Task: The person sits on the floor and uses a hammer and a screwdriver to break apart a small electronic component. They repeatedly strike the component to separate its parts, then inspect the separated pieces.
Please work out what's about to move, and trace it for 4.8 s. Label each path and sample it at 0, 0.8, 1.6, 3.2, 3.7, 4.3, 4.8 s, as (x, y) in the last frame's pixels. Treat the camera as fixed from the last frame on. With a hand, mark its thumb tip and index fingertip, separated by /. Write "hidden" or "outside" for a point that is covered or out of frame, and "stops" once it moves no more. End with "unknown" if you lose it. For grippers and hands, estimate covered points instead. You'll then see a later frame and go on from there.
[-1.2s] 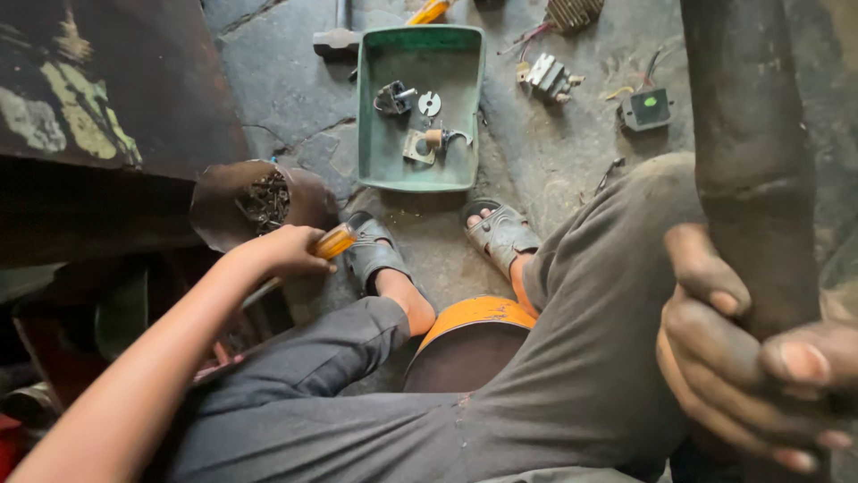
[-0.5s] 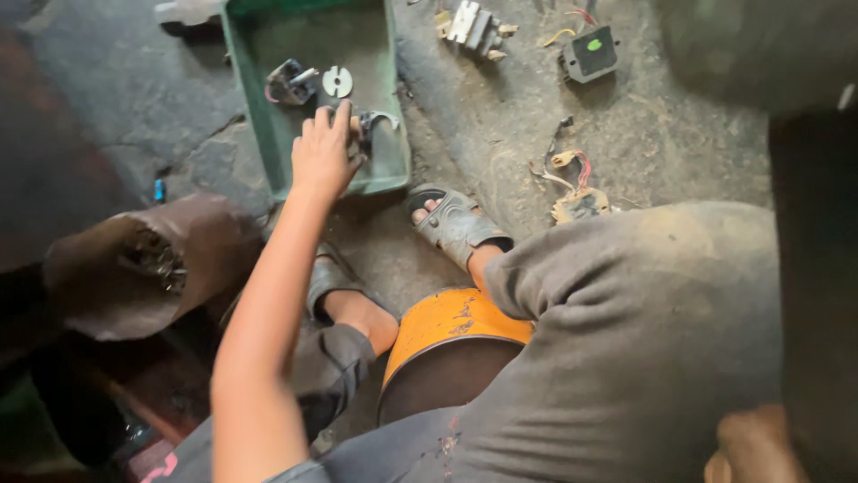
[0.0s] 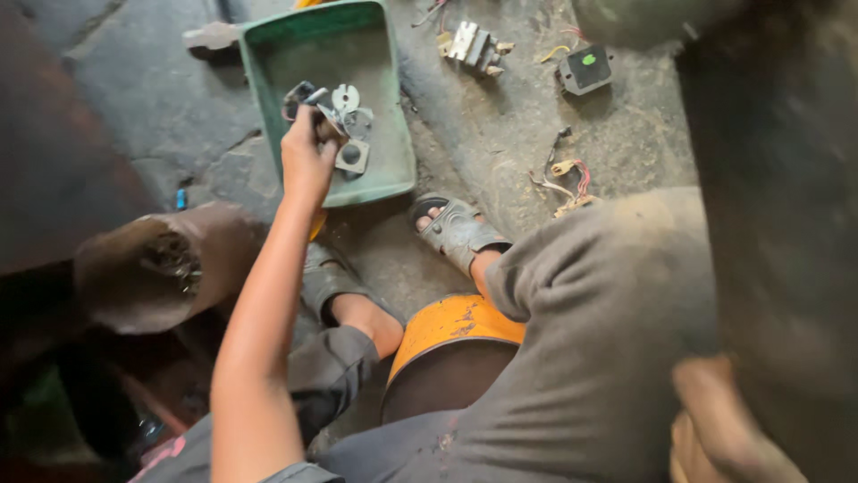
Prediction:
small hammer with wooden handle: (775, 201) (567, 87) (450, 249) stops
brass-coloured solenoid housing with square flange: (328, 123) hidden hidden outside outside hidden hidden
left hand: (336, 139)/(323, 111) outside outside/(378, 422) outside outside outside outside
right hand: outside/(736, 430) (552, 145)/(572, 127) (680, 390)/(476, 273) unknown

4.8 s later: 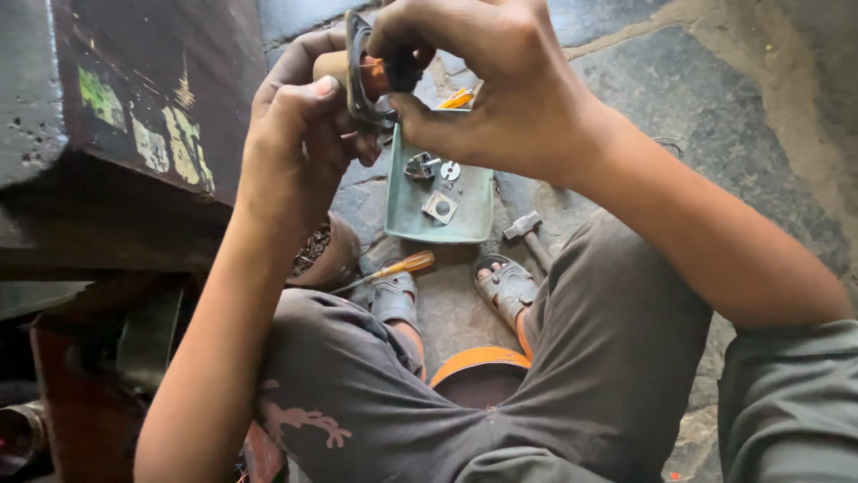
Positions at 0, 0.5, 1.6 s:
brass-coloured solenoid housing with square flange: (349, 74) (334, 100) (138, 126)
copper wire coil: (381, 75) (412, 118) (631, 108)
left hand: (321, 82)/(351, 39) (286, 59)/(325, 112) (117, 143)/(181, 159)
right hand: (409, 88)/(396, 64) (426, 110)/(389, 73) (566, 71)/(573, 121)

